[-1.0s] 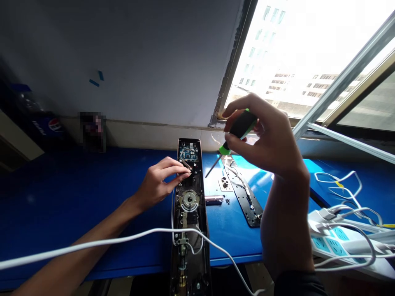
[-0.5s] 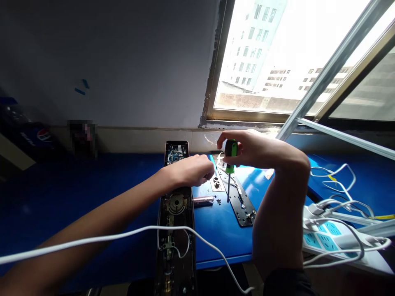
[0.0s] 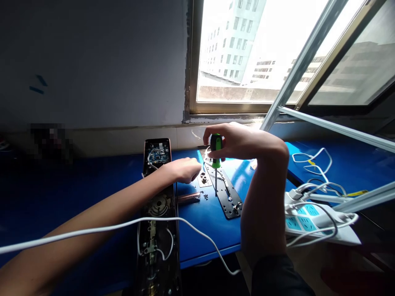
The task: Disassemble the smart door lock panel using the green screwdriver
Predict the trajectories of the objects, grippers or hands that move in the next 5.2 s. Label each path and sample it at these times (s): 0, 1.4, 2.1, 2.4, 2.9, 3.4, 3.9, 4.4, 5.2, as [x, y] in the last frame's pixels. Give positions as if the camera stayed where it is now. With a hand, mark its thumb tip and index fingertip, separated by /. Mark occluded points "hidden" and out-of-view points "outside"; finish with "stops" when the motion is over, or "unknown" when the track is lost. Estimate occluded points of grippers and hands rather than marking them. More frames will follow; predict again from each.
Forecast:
green and black screwdriver: [217, 156] [163, 138] [164, 138] [161, 141] [163, 144] [163, 139] [158, 140] [161, 138] [162, 136]
left hand: [185, 179]/[189, 184] [153, 179]/[161, 167] [157, 183]/[165, 166] [158, 181]/[161, 160] stops
right hand: [213, 157]/[208, 149] [156, 140]/[153, 125] [146, 141]/[153, 124] [141, 143]/[153, 136] [158, 149]/[145, 139] [155, 143]/[145, 133] [157, 146]/[141, 129] [156, 144]/[146, 133] [159, 144]/[142, 127]

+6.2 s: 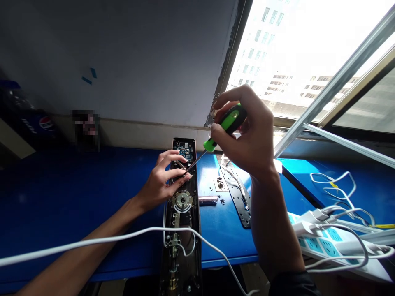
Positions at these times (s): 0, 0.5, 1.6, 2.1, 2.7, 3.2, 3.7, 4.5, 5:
green and black screwdriver: [223, 128] [224, 127] [246, 157] [246, 156] [241, 152] [199, 128] [182, 136] [182, 137] [174, 145]
left hand: [188, 176]/[189, 178] [186, 173]/[189, 172] [208, 181]/[213, 185] [208, 178]/[211, 183] [211, 173]/[216, 177] [167, 166]/[173, 162] [167, 172]/[177, 169] [168, 172]/[177, 168] [173, 174]/[176, 170]
right hand: [217, 127]/[212, 109] [218, 126]/[214, 113] [241, 157]/[236, 149] [241, 157]/[238, 149] [235, 153]/[231, 144] [193, 131]/[192, 110] [178, 140]/[175, 122] [172, 143]/[171, 125] [174, 147]/[151, 124]

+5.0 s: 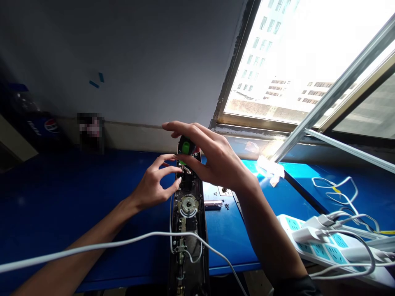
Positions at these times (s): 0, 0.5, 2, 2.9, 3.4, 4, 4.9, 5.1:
green and black screwdriver: [186, 150] [191, 149] [193, 147] [193, 146] [192, 147] [192, 147] [191, 144] [201, 138]
right hand: [185, 152]/[165, 130] [170, 150]/[183, 141] [190, 149]/[178, 136] [189, 151]/[178, 136] [191, 153]/[180, 136] [191, 153]/[179, 137] [193, 151]/[178, 132] [200, 147]/[189, 129]

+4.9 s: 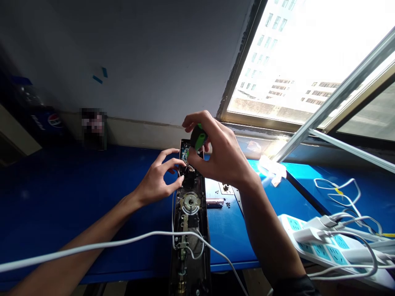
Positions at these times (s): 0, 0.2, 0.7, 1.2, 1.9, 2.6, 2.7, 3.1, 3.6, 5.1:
green and black screwdriver: [196, 141] [206, 134] [235, 129] [251, 157] [254, 159] [243, 134] [235, 129] [219, 131] [215, 132] [213, 138]
left hand: [183, 177]/[185, 168] [186, 175]/[184, 169] [190, 171]/[194, 170] [224, 176]/[226, 181] [214, 184]/[219, 190] [203, 157]/[207, 154] [195, 161]/[199, 156] [194, 173]/[200, 162] [193, 172]/[199, 162] [194, 176]/[199, 163]
right hand: [198, 148]/[183, 128] [204, 144]/[194, 125] [230, 137]/[226, 115] [248, 160]/[240, 147] [252, 161]/[246, 150] [239, 141]/[235, 123] [232, 135]/[229, 116] [218, 135]/[212, 119] [214, 137]/[205, 120] [203, 139]/[199, 126]

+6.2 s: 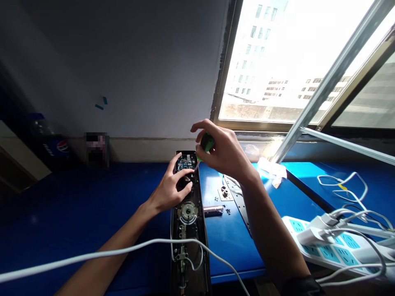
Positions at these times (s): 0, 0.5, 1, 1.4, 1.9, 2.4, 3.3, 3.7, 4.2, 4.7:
green and black screwdriver: [205, 146] [203, 145] [202, 142] [209, 137] [205, 140] [212, 137] [238, 160] [240, 160] stops
left hand: [191, 183]/[194, 172] [191, 183]/[194, 173] [191, 182]/[193, 172] [194, 181]/[193, 170] [193, 182]/[194, 172] [192, 175]/[192, 175] [216, 188]/[218, 193] [216, 191]/[218, 195] [217, 192]/[218, 196] [217, 189]/[218, 193]
right hand: [199, 149]/[192, 135] [198, 148]/[192, 131] [200, 149]/[191, 131] [206, 143]/[197, 125] [204, 145]/[193, 129] [209, 142]/[202, 121] [238, 164]/[225, 152] [240, 164]/[226, 150] [240, 162]/[226, 149] [239, 161]/[225, 148]

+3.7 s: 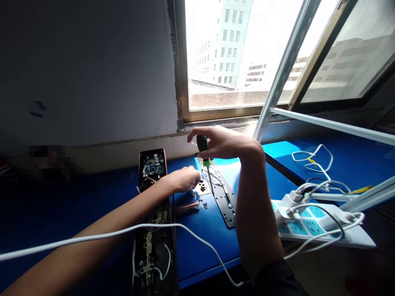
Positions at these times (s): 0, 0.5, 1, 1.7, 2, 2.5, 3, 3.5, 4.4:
green and black screwdriver: [204, 152] [204, 151] [202, 150] [123, 142] [118, 149] [118, 148] [119, 147] [120, 148] [125, 149]
left hand: [191, 187]/[194, 191] [193, 188]/[193, 192] [190, 186]/[193, 190] [126, 181]/[139, 174] [129, 184]/[143, 177] [131, 183]/[142, 177] [142, 185]/[143, 171] [143, 186]/[143, 173] [146, 186]/[145, 172]
right hand: [204, 156]/[189, 144] [204, 155]/[189, 143] [200, 154]/[185, 142] [120, 150]/[103, 120] [116, 156]/[97, 130] [109, 156]/[99, 128] [101, 155]/[103, 129] [112, 154]/[99, 124] [119, 152]/[107, 140]

